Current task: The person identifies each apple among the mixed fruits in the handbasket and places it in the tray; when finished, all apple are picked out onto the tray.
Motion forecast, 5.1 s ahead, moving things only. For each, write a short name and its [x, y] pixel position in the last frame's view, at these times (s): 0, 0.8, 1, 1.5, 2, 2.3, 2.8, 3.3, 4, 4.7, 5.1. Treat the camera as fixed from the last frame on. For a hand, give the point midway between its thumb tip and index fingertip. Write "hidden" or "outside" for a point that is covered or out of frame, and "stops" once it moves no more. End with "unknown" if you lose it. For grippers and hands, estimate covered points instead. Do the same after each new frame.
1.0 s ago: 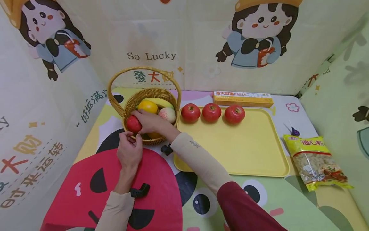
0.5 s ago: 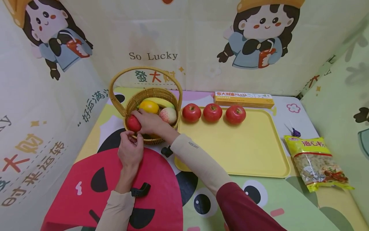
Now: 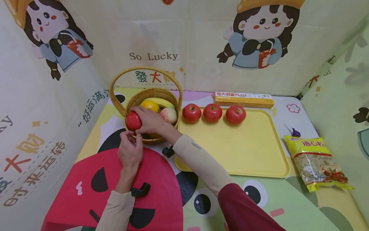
red apple: [134, 121] [142, 115] [146, 115] [154, 116] [166, 116] [175, 117] [188, 118] [195, 119] [210, 110] [240, 102] [255, 102]
right hand: [130, 121] [137, 115] [141, 114] [150, 115] [161, 115] [170, 115] [184, 117] [191, 119] [207, 108] [240, 100] [255, 98]

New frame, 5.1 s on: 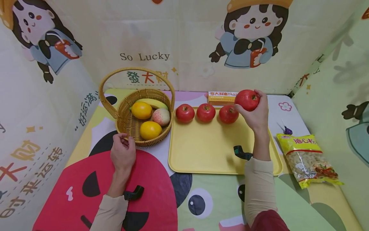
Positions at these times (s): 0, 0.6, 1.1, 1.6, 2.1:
red apple: [247, 101] [253, 105] [252, 110] [250, 113] [250, 113]
right hand: [247, 97] [256, 101] [255, 108] stops

